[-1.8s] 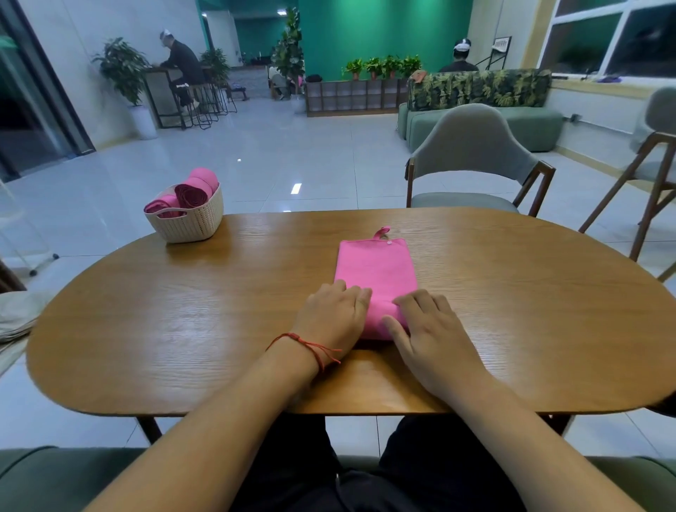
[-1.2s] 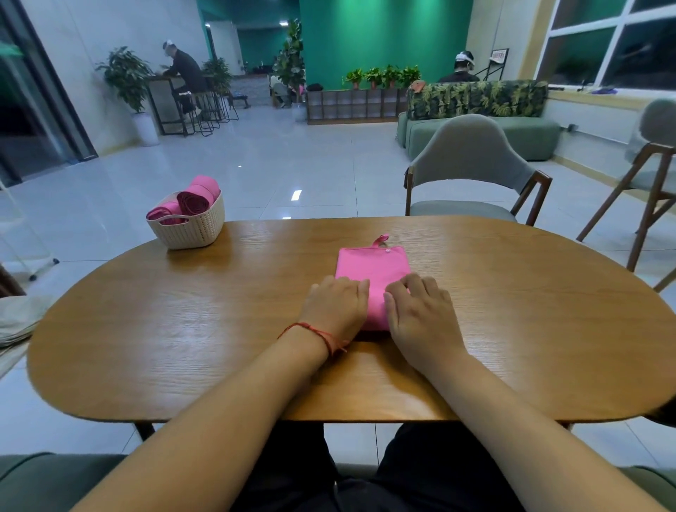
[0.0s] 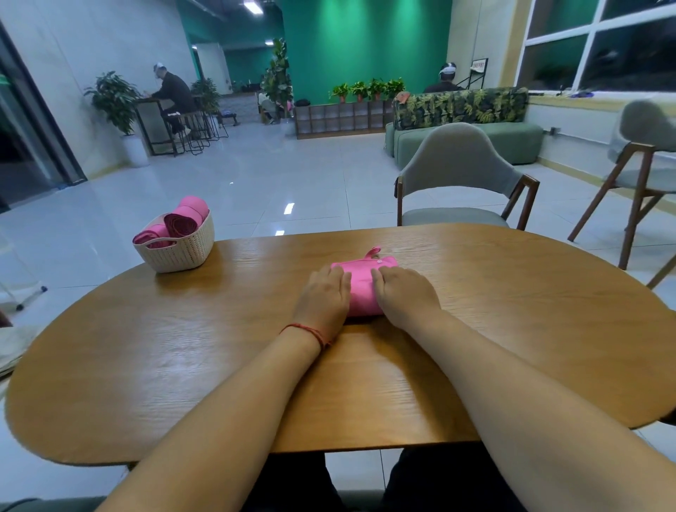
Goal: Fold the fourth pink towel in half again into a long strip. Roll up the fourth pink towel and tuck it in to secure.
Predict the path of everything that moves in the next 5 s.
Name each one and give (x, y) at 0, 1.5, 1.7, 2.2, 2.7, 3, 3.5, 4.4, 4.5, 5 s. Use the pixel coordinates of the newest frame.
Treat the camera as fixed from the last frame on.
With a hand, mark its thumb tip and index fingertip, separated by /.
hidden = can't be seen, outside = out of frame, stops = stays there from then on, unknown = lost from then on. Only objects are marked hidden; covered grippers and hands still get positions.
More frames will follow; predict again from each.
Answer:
pink towel with loop strap: (363, 288) (364, 326) (366, 328) (365, 322) (365, 314) (368, 307) (359, 293) (351, 232) stops
left hand: (341, 274)/(340, 286) (351, 294)/(342, 320) (353, 305)/(348, 323) (360, 301)/(345, 310) (361, 283)/(352, 306) (354, 279)/(353, 297) (359, 295)/(342, 272) (350, 230)/(341, 218) (349, 228)/(342, 218) (346, 212)/(345, 217)
right hand: (378, 268)/(383, 286) (381, 305)/(389, 323) (379, 302)/(389, 326) (373, 298)/(385, 315) (370, 311)/(373, 295) (360, 331)/(376, 295) (366, 321)/(370, 288) (352, 248)/(352, 227) (356, 247)/(352, 226) (358, 244)/(353, 216)

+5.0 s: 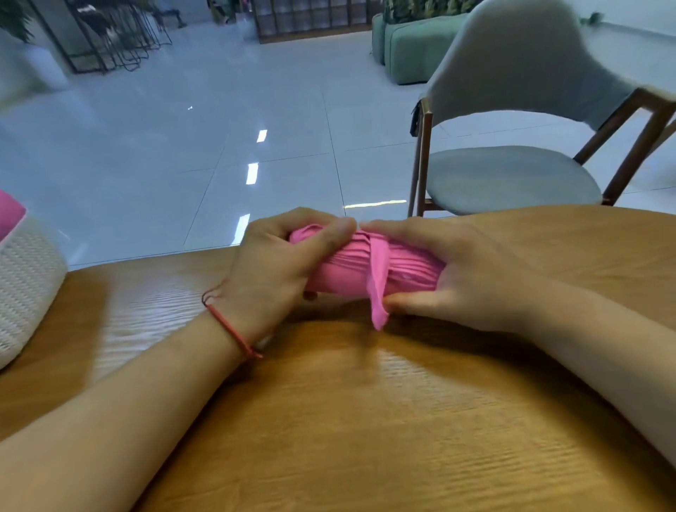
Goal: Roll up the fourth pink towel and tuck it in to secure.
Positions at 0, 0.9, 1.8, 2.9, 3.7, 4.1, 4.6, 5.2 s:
pink towel with loop strap: (370, 263) (386, 224) (384, 225) (343, 271) (380, 202) (389, 210) (372, 249) (353, 256)
left hand: (349, 224)/(347, 231) (361, 239)/(347, 245) (381, 259)/(388, 271) (303, 217)/(298, 232) (367, 261)/(361, 273) (379, 246)/(376, 275) (264, 198)/(295, 185) (318, 223)/(318, 224)
right hand: (385, 307)/(366, 227) (394, 257)/(395, 193) (401, 255)/(398, 193) (366, 281)/(367, 225) (384, 228)/(405, 163) (419, 198)/(406, 202) (409, 213)/(389, 231) (383, 243)/(374, 224)

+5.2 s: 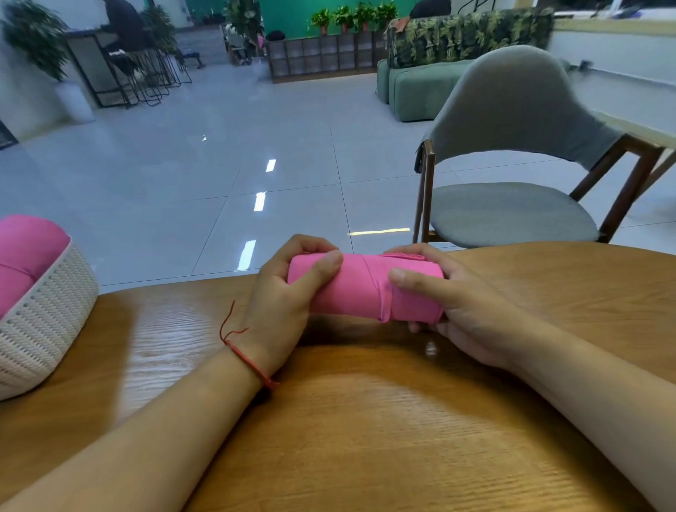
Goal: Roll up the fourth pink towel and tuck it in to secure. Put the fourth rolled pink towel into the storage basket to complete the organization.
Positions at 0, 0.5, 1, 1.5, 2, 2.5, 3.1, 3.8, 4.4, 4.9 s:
pink towel with loop strap: (367, 287) (375, 287) (368, 286) (350, 343) (347, 399) outside outside outside outside outside
white woven storage basket: (42, 324) (42, 324) (42, 324) (42, 324) (50, 306) (57, 370) outside outside stops
rolled pink towel: (24, 259) (24, 259) (24, 259) (24, 259) (18, 261) (43, 330) hidden hidden hidden hidden
left hand: (336, 256)/(334, 257) (323, 245)/(323, 248) (299, 242)/(316, 249) (286, 354)/(288, 331) (10, 395)/outside outside unknown
right hand: (394, 276)/(385, 258) (400, 263)/(390, 252) (418, 239)/(383, 255) (402, 286)/(376, 296) (357, 435)/(381, 353) outside unknown

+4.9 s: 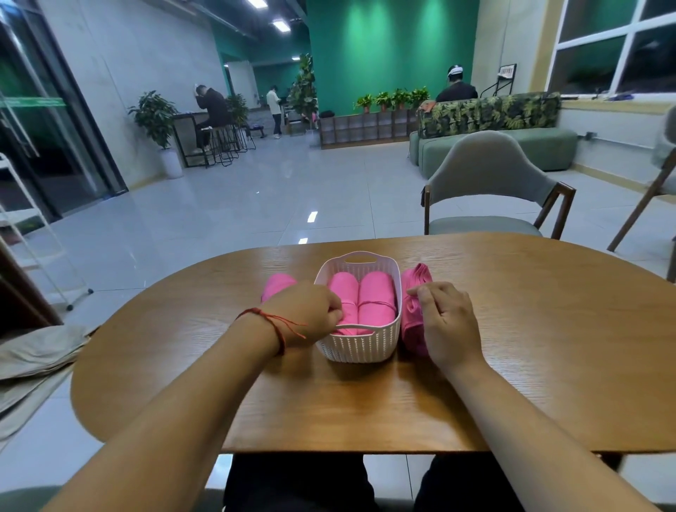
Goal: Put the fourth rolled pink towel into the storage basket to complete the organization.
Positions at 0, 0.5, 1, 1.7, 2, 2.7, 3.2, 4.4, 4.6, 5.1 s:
pink towel with loop strap: (417, 310) (421, 307) (438, 309) (379, 260) (371, 285) (380, 277) (368, 265) (379, 303) (381, 297) (349, 298)
white woven storage basket: (358, 328) (358, 328) (358, 328) (358, 328) (358, 328) (369, 332) (361, 331) (360, 345) (360, 345) (343, 336)
rolled pink towel: (277, 296) (277, 296) (277, 296) (331, 267) (331, 285) (347, 293) (352, 296) (340, 307) (342, 301) (329, 273)
rolled pink towel: (343, 301) (335, 301) (321, 317) (321, 317) (321, 317) (321, 317) (321, 317) (321, 317) (321, 317) (293, 301)
left hand: (338, 308)/(335, 321) (352, 322)/(355, 283) (279, 246)/(284, 249) (347, 242)/(331, 240) (338, 247)/(328, 253) (329, 255)/(311, 266) (343, 240)/(359, 249) (365, 260)/(361, 277) (357, 256)/(357, 271) (309, 261)/(304, 281)
right hand: (426, 288)/(408, 294) (415, 311)/(413, 297) (417, 302)/(438, 278) (370, 235)/(383, 224) (371, 259)/(385, 263) (390, 256)/(384, 266) (390, 264)/(396, 252) (367, 273)/(381, 265) (356, 261)/(371, 257) (363, 277)/(389, 253)

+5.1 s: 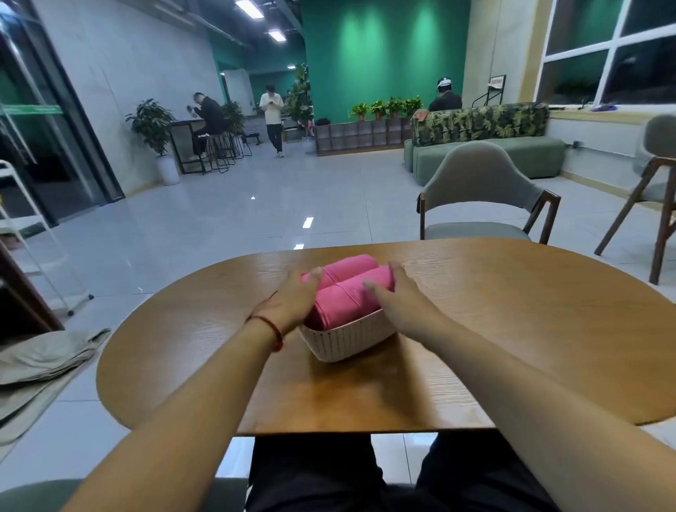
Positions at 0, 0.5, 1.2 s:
pink towel with loop strap: (354, 298) (331, 276) (254, 240)
white woven storage basket: (350, 331) (318, 315) (245, 267)
rolled pink towel: (338, 274) (297, 274) (229, 239)
rolled pink towel: (320, 303) (297, 288) (225, 234)
left hand: (318, 264)/(312, 283) (285, 271)/(290, 268) (198, 247)/(209, 255)
right hand: (368, 278)/(389, 257) (340, 255)/(341, 269) (263, 224)/(271, 235)

